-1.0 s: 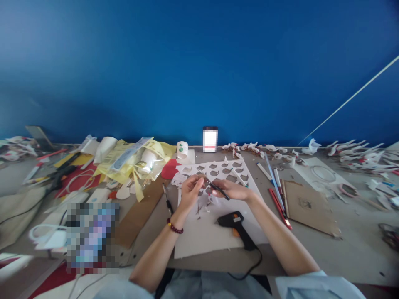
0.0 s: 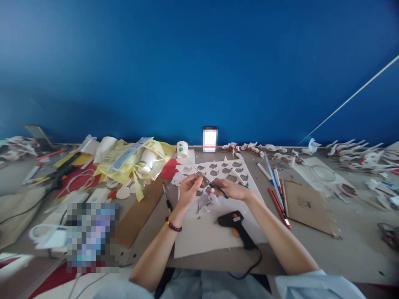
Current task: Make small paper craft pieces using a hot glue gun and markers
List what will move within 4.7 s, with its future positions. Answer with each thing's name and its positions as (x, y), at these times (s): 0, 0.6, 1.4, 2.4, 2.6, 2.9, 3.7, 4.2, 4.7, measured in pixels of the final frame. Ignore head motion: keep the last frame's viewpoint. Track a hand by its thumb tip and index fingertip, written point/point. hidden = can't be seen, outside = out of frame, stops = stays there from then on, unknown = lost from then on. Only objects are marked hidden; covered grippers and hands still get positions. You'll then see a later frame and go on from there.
black-handled scissors: (216, 187) (214, 186) (216, 178) (219, 175) (220, 172) (220, 172) (218, 186) stops
small brown cardboard cutout: (204, 179) (203, 179) (204, 178) (211, 185) (211, 182) (211, 180) (204, 179) stops
left hand: (201, 179)/(204, 180) (201, 177)/(203, 181) (204, 178)/(205, 182) (214, 187)/(214, 194) (211, 183)/(211, 189) (210, 182)/(210, 188) (203, 179)/(204, 187) stops
right hand: (210, 192)/(217, 194) (209, 191)/(218, 194) (209, 183)/(217, 189) (214, 185)/(215, 184) (211, 179)/(213, 181) (211, 177)/(211, 179) (214, 193)/(218, 194) stops

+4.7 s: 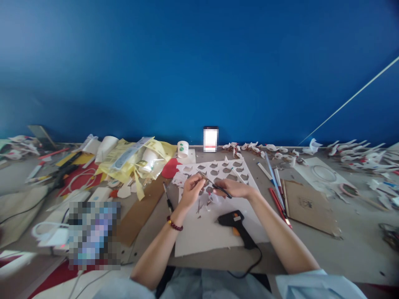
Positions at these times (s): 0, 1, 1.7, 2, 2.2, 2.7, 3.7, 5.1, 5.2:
black-handled scissors: (217, 186) (216, 185) (216, 186) (215, 185) (215, 185) (215, 185) (220, 174) (217, 186) (217, 186)
right hand: (213, 194)/(221, 196) (213, 194)/(221, 195) (212, 192)/(220, 195) (212, 193)/(222, 195) (212, 192)/(221, 195) (213, 192)/(224, 195) (214, 183)/(215, 182) (212, 192)/(219, 193) (212, 192)/(219, 194)

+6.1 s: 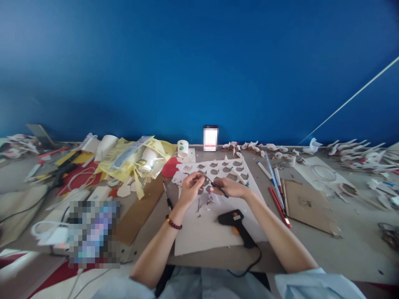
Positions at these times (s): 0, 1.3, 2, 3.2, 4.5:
black-handled scissors: (216, 185) (214, 185) (214, 180) (216, 176) (220, 182)
small brown cardboard cutout: (206, 178) (204, 177) (204, 175) (207, 177) (228, 199)
left hand: (205, 178)/(203, 181) (204, 177)/(202, 182) (204, 176)/(203, 181) (208, 178)/(208, 181) (215, 200)/(218, 193)
right hand: (211, 191)/(220, 193) (208, 190)/(221, 195) (208, 186)/(217, 194) (220, 179)/(221, 178) (229, 197)/(227, 198)

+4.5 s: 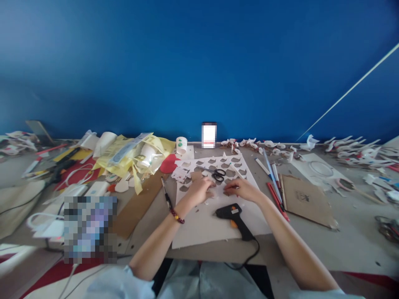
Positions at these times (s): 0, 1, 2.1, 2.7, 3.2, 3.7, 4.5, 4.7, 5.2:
black hot glue gun: (233, 214) (233, 215) (235, 179) (230, 188) stops
small white paper craft piece: (213, 189) (203, 180) (206, 180) (209, 187) stops
left hand: (213, 194)/(216, 188) (205, 180)/(199, 176) (203, 182)/(203, 176) (209, 187)/(208, 182) (210, 188)/(209, 184) stops
right hand: (227, 191)/(225, 193) (235, 223)/(245, 222) (231, 189)/(229, 189) (223, 193)/(224, 197) (222, 194)/(225, 202) stops

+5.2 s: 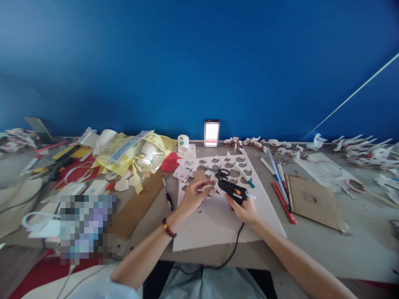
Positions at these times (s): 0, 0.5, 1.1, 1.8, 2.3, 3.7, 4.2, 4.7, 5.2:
black hot glue gun: (234, 191) (234, 186) (236, 190) (227, 211) stops
small brown cardboard cutout: hidden hidden hidden (229, 195) (229, 194) (220, 182) (218, 185) stops
left hand: (213, 188)/(214, 184) (213, 188)/(212, 183) (206, 182)/(206, 180) (207, 183)/(206, 180) (207, 184)/(208, 181) (213, 189)/(212, 183) (216, 191)/(216, 187) stops
right hand: (227, 195)/(231, 205) (229, 189)/(230, 192) (237, 183)/(238, 202) (230, 199)/(239, 214) (234, 195)/(242, 205) (222, 185)/(222, 182) (221, 186)/(224, 182) stops

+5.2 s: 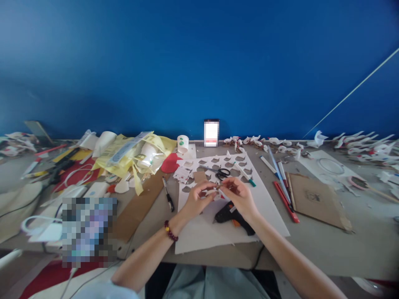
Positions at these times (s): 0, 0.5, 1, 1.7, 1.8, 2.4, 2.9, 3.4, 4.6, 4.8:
left hand: (217, 193)/(218, 187) (217, 194)/(219, 187) (218, 196)/(219, 189) (220, 195)/(218, 189) (218, 194)/(218, 189) (216, 193)/(218, 190) (217, 195)/(219, 191) (215, 192)/(212, 193) (203, 181)/(201, 179) (211, 187)/(213, 187)

